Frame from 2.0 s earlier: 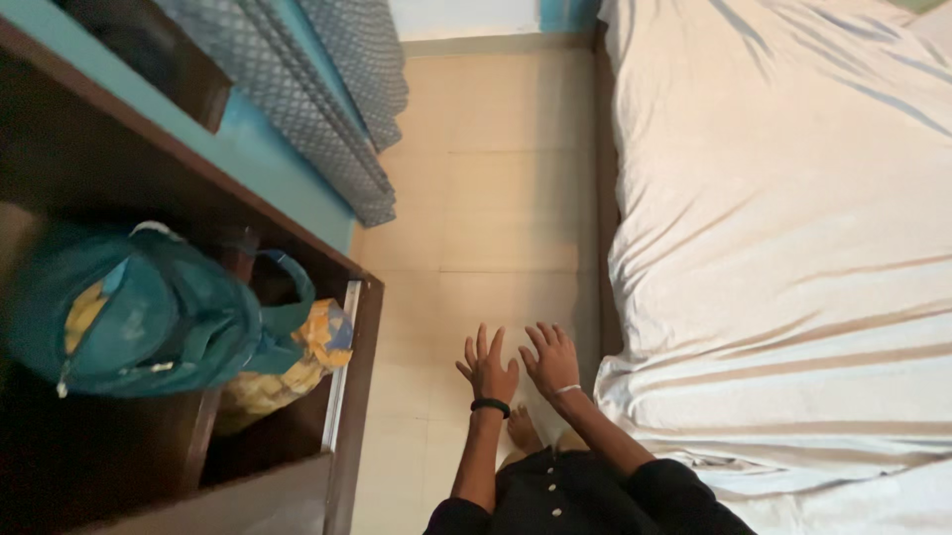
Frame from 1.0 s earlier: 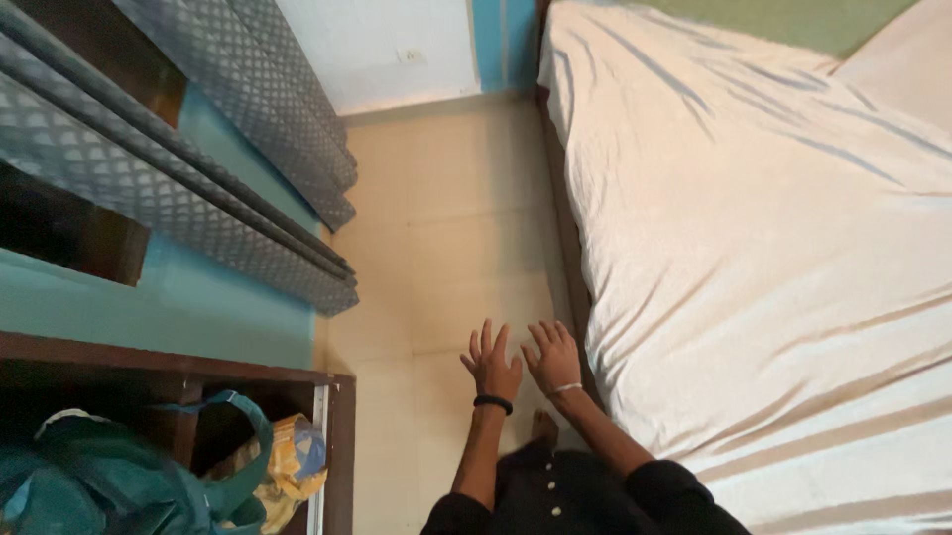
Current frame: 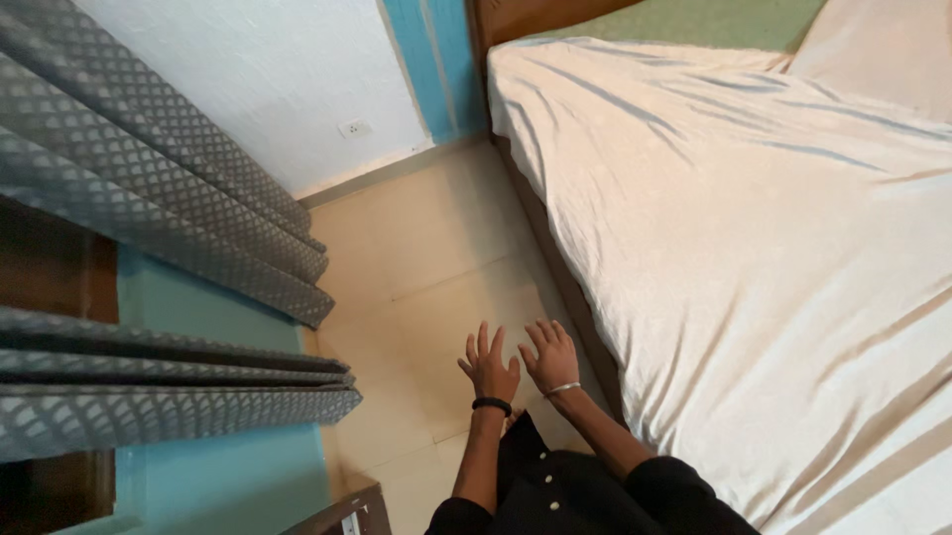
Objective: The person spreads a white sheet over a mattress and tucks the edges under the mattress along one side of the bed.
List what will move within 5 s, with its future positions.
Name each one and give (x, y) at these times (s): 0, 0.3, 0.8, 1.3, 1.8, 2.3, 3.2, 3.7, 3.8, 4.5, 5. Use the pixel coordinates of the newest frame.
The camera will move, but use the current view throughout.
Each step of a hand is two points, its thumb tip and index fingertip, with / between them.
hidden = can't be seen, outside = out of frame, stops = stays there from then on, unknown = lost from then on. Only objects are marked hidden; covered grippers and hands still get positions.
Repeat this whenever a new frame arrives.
left hand: (513, 359)/(503, 330) (504, 341)/(495, 311) (501, 282)/(492, 254) (503, 254)/(494, 226) (494, 224)/(488, 196) (469, 191)/(464, 165) (472, 141)/(471, 117) (481, 118)/(479, 94) (481, 116)/(479, 92) (486, 78)/(494, 56) (507, 63)/(518, 44)
right hand: (523, 348)/(530, 327) (512, 326)/(519, 306) (508, 266)/(514, 247) (512, 239)/(519, 220) (503, 211)/(511, 193) (479, 180)/(488, 164) (483, 126)/(493, 112) (492, 112)/(501, 99) (491, 110)/(501, 98) (499, 62)/(511, 52) (523, 50)/(537, 42)

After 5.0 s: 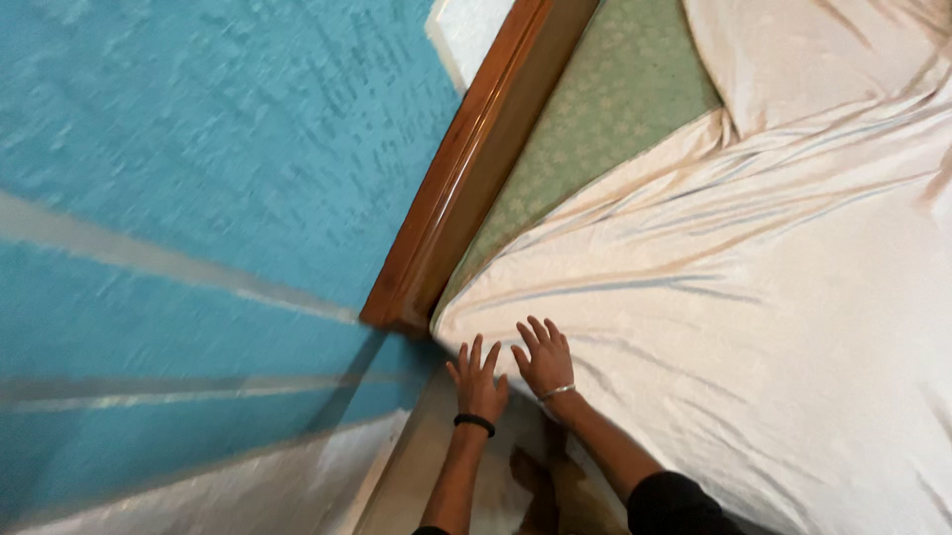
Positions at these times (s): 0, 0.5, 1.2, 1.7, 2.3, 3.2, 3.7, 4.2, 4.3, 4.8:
white bed sheet: (796, 275) (796, 275) (796, 275) (796, 275) (701, 266) (685, 271) (646, 307) (617, 330) (603, 333) (600, 351)
left hand: (504, 375)/(497, 343) (502, 330)/(491, 305) (480, 302)/(471, 280) (469, 302)/(463, 290) (461, 317)/(460, 319) (429, 370)/(428, 372) (392, 400)/(391, 402) (369, 412)/(369, 415) stops
right hand: (516, 351)/(521, 328) (515, 309)/(523, 288) (499, 293)/(505, 276) (487, 298)/(495, 283) (484, 279)/(502, 288) (450, 304)/(454, 307) (417, 331)/(421, 332) (393, 346)/(398, 350) (385, 348)/(390, 351) (391, 358)/(395, 355)

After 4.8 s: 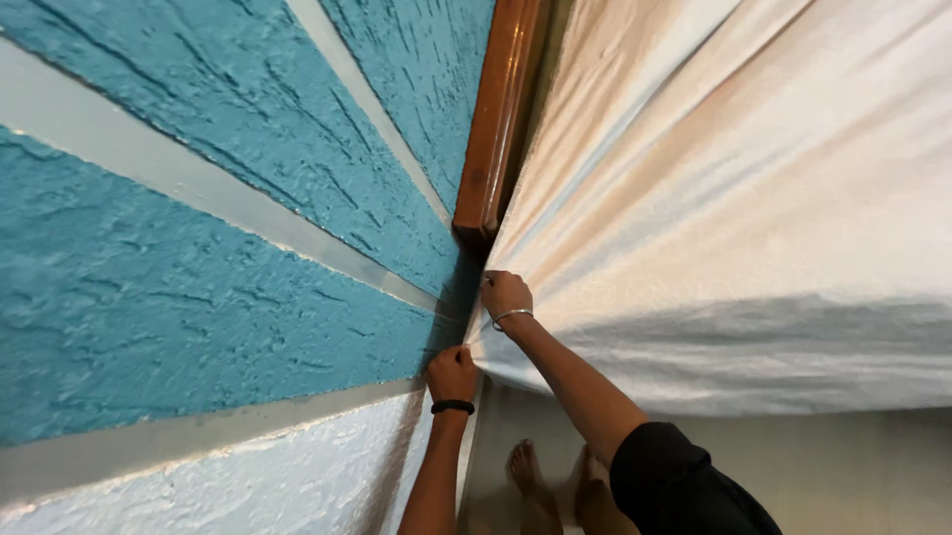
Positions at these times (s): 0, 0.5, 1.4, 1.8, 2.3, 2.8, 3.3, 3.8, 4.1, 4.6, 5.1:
white bed sheet: (729, 193) (741, 191) outside stops
left hand: (465, 345)/(464, 351) (469, 349)/(467, 355) (531, 357)/(520, 318) (533, 368)/(522, 322) (556, 387)/(544, 343) (614, 417)/(606, 368) (678, 432)/(673, 387) (736, 445)/(740, 402) (783, 449)/(785, 405) (842, 429)/(857, 377) (892, 428)/(921, 377)
right hand: (483, 281)/(484, 279) (494, 309)/(497, 300) (527, 334)/(531, 316) (531, 344)/(536, 322) (553, 375)/(560, 351) (617, 405)/(623, 382) (690, 432)/(698, 407) (754, 450)/(764, 423) (800, 452)/(813, 428) (891, 426)/(904, 405) outside

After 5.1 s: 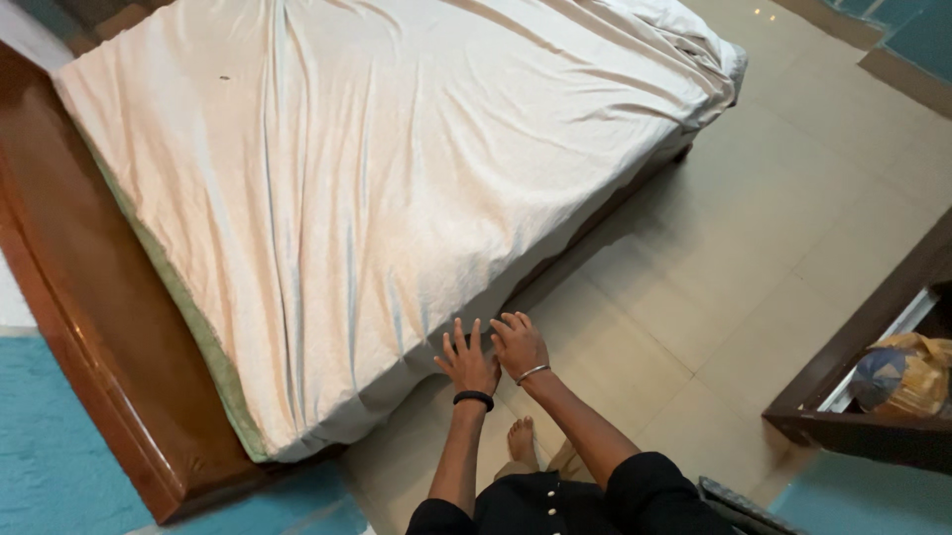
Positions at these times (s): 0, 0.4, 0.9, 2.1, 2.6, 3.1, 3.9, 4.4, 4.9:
left hand: (495, 354)/(476, 321) (524, 332)/(505, 302) (570, 308)/(555, 275) (626, 217)/(620, 186) (650, 195)/(647, 160) (695, 173)/(691, 138) (725, 134)/(721, 99) (731, 106)/(725, 74) (750, 86)/(741, 56)
right hand: (495, 336)/(494, 320) (522, 318)/(522, 303) (573, 291)/(572, 275) (636, 194)/(639, 182) (663, 168)/(667, 155) (711, 144)/(712, 133) (740, 106)/(740, 96) (742, 79)/(741, 70) (762, 61)/(759, 50)

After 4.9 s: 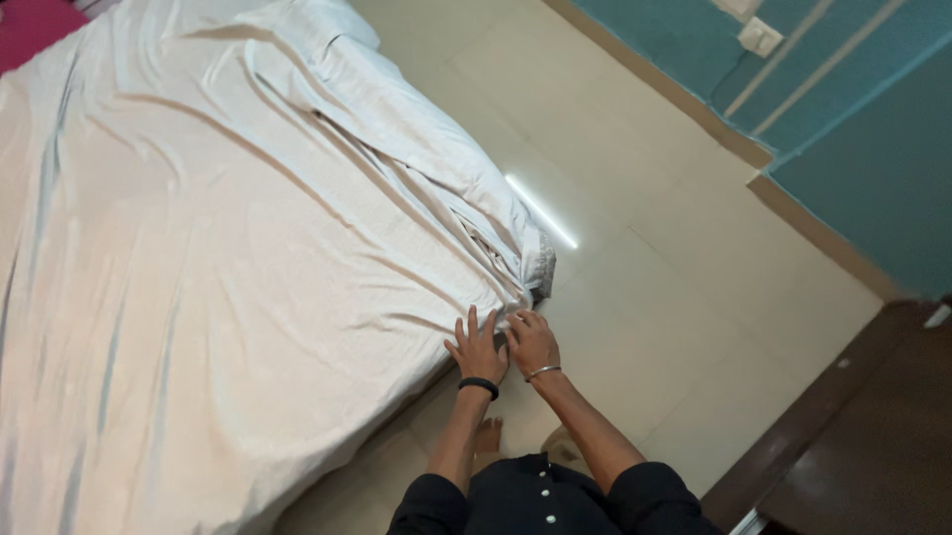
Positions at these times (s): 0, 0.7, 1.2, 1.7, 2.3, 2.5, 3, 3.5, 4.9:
white bed sheet: (223, 253) (223, 253) (223, 253) (223, 253) (223, 253) (223, 253) (389, 274) (421, 271) (889, 124)
left hand: (505, 349)/(494, 312) (546, 311)/(528, 280) (544, 294)/(517, 267) (558, 291)/(530, 266) (544, 306)/(521, 286) (537, 315)/(516, 292) (541, 312)/(519, 289) (573, 311)/(548, 288) (694, 217)/(657, 207)
right hand: (508, 331)/(507, 314) (551, 298)/(547, 282) (558, 274)/(552, 260) (566, 270)/(555, 258) (535, 284)/(527, 280) (525, 291)/(521, 285) (531, 285)/(528, 280) (587, 282)/(584, 280) (771, 142)/(773, 137)

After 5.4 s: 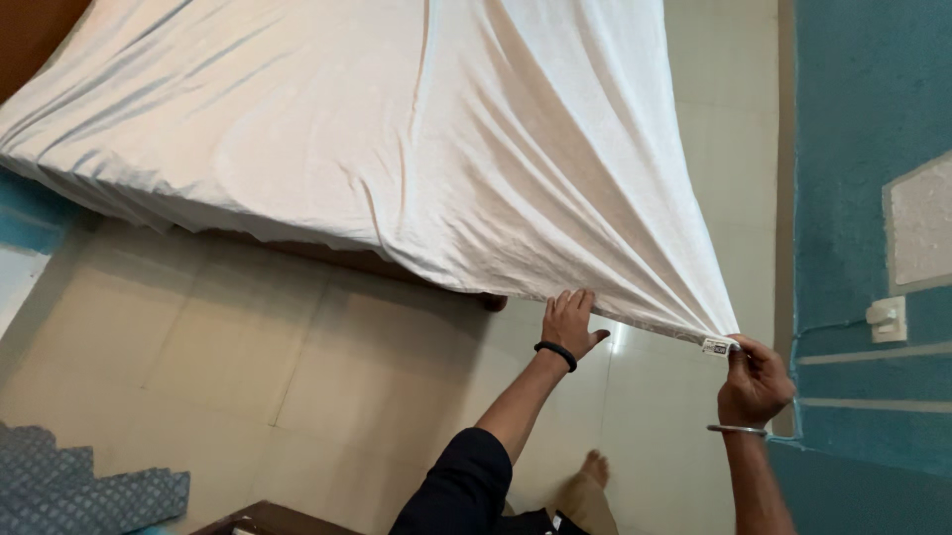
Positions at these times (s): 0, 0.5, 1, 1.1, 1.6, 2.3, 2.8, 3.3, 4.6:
white bed sheet: (394, 126) (474, 156) (366, 101) stops
left hand: (604, 332)/(589, 294) (628, 328)/(638, 322) (625, 347)/(622, 334) (626, 353)/(620, 337) (618, 366)/(597, 337) (574, 376)/(552, 341) (563, 377)/(545, 339) (585, 355)/(566, 318) (671, 231)/(658, 195)
right hand: (737, 338)/(740, 337) (815, 341)/(820, 339) (782, 360)/(777, 355) (769, 358)/(765, 352) (666, 361)/(669, 350) (597, 364)/(605, 341) (574, 361)/(583, 337) (596, 340)/(604, 319) (684, 218)/(688, 202)

